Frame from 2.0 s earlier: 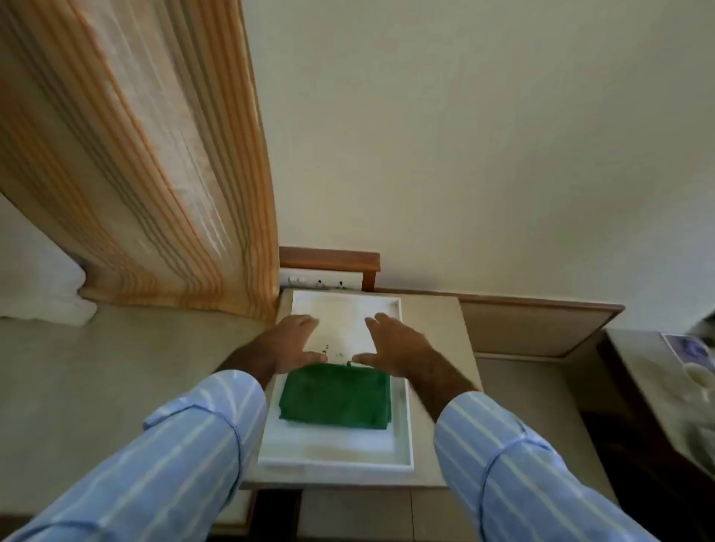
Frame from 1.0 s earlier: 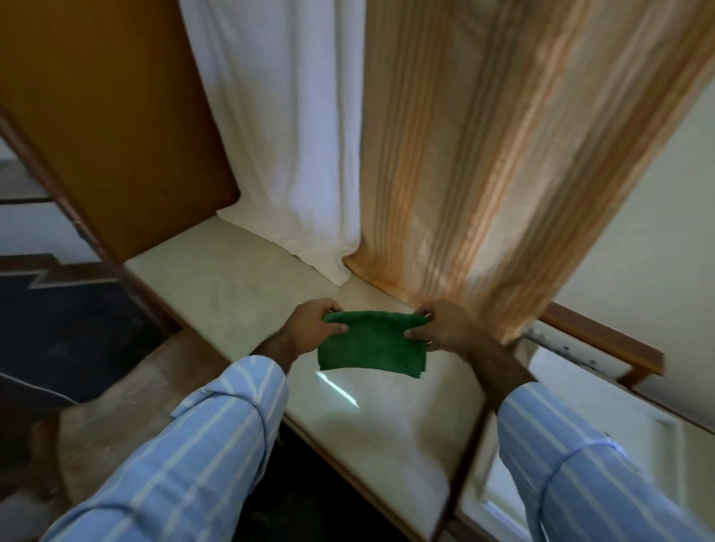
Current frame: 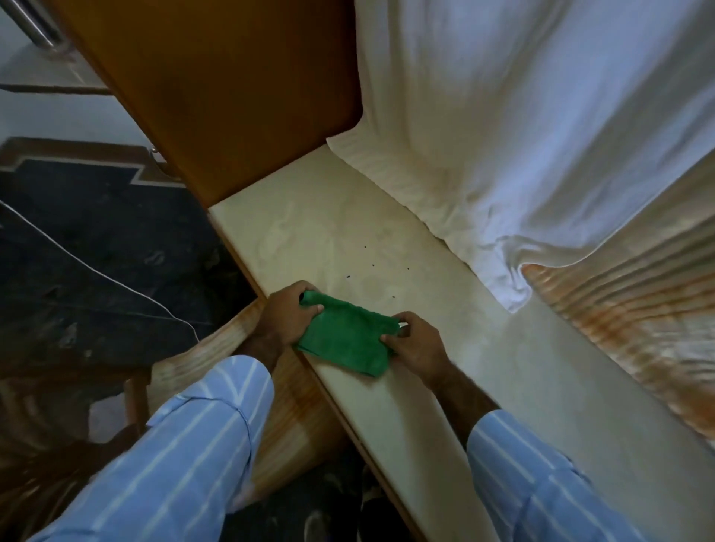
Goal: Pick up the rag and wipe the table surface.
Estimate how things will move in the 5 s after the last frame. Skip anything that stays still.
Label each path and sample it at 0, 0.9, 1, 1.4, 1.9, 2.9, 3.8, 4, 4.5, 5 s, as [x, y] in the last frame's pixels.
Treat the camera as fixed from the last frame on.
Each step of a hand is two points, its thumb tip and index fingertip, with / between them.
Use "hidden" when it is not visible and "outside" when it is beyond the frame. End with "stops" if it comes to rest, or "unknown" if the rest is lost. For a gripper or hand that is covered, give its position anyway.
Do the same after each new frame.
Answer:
folded green rag: [347, 333] [361, 257] [369, 239] [354, 282] [367, 266] [394, 272] [380, 246] [363, 271] [369, 256] [365, 285]
left hand: [320, 308]/[318, 300] [375, 275]/[366, 249] [383, 255]/[375, 231] [367, 301]/[361, 276] [379, 285]/[375, 256] [406, 294]/[403, 266] [393, 265]/[385, 239] [375, 292]/[369, 263] [382, 274]/[376, 248] [379, 304]/[374, 277]
right hand: [382, 337]/[389, 325] [432, 323]/[448, 296] [432, 323]/[449, 296] [432, 322]/[449, 296] [432, 322]/[455, 294] [443, 327]/[465, 304] stops

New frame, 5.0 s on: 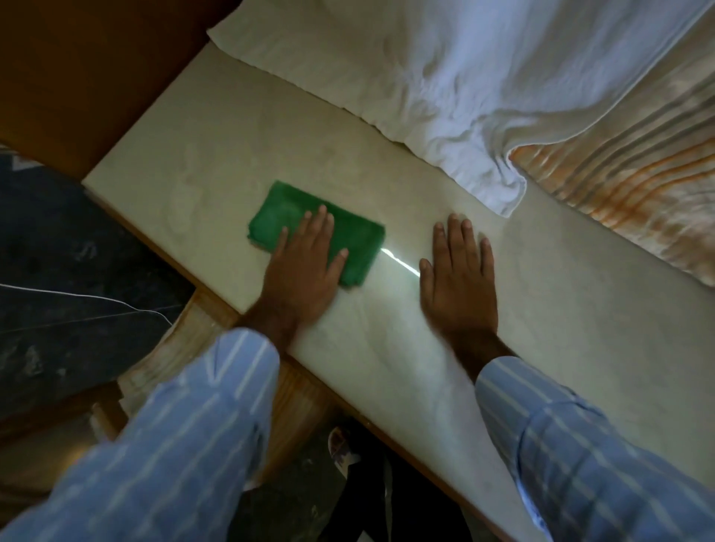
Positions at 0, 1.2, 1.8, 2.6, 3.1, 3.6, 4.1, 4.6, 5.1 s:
folded green rag: [317, 232] [332, 237] [340, 243] [320, 203] [335, 255] [310, 225] [313, 208] [313, 198] [318, 255]
left hand: [341, 252]/[326, 218] [353, 261]/[343, 228] [355, 269]/[349, 232] [344, 225]/[328, 189] [364, 274]/[340, 236] [334, 231]/[315, 207] [346, 211]/[318, 198] [341, 201]/[318, 186] [307, 225]/[299, 215]
right hand: [429, 258]/[447, 222] [428, 258]/[446, 221] [427, 257]/[445, 220] [428, 258]/[446, 220] [429, 259]/[447, 221] [428, 258]/[447, 221] [429, 259]/[447, 221] [428, 258]/[446, 221] [391, 262]/[401, 247]

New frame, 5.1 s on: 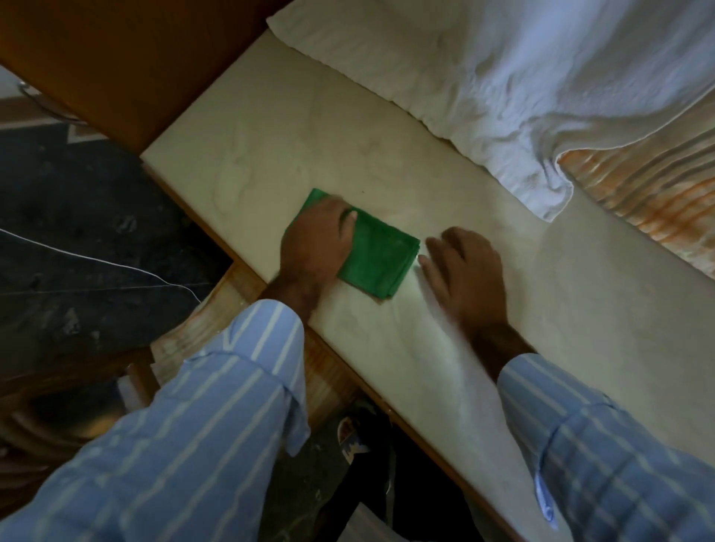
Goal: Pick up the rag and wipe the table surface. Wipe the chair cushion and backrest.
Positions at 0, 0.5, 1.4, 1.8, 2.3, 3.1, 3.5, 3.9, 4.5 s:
folded green rag: [357, 244] [326, 259] [233, 398] [200, 340] [205, 337] [272, 424] [176, 345] [241, 416] [229, 298]
left hand: [351, 213]/[342, 203] [296, 250]/[286, 250] [209, 411]/[203, 410] [181, 358]/[171, 351] [219, 352]/[205, 330] [268, 445]/[283, 424] [175, 359]/[174, 342] [239, 437]/[245, 413] [232, 310]/[233, 289]
right hand: [428, 256]/[438, 243] [352, 239]/[359, 244] [254, 378]/[258, 377] [224, 332]/[221, 329] [279, 323]/[281, 297] stops

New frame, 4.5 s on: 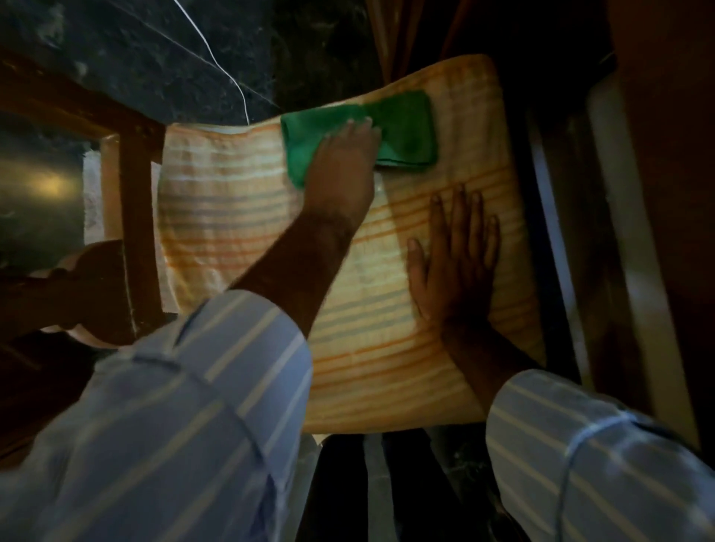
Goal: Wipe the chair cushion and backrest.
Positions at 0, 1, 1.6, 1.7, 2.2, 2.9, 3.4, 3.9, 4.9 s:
folded green rag: [359, 136] [326, 369] [180, 329] outside hidden hidden outside outside hidden
left hand: [353, 162]/[371, 125] [284, 354]/[261, 319] [52, 324]/outside unknown
right hand: [419, 236]/[447, 195] [331, 357]/[362, 333] [239, 312]/[250, 266] [123, 300]/[144, 214] unknown

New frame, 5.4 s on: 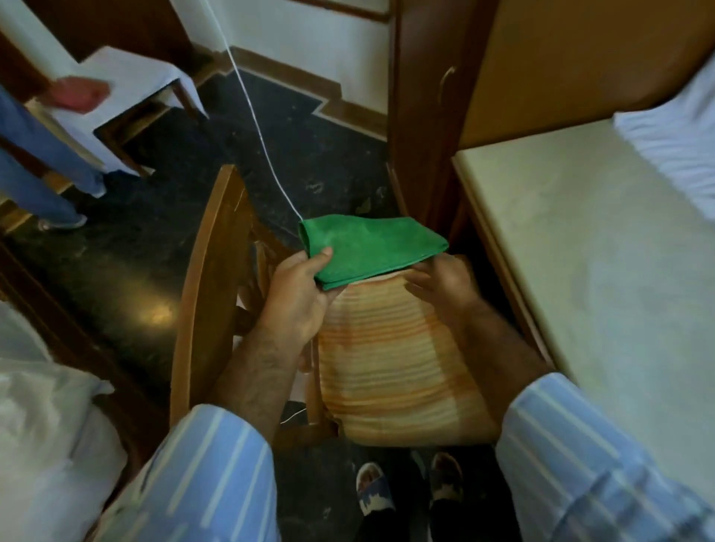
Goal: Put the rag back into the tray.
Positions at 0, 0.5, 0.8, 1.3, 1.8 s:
folded green rag: [369, 248] outside outside hidden hidden
left hand: [332, 254]/[340, 245] [633, 259]/[643, 254] outside unknown
right hand: [419, 256]/[414, 254] outside outside unknown

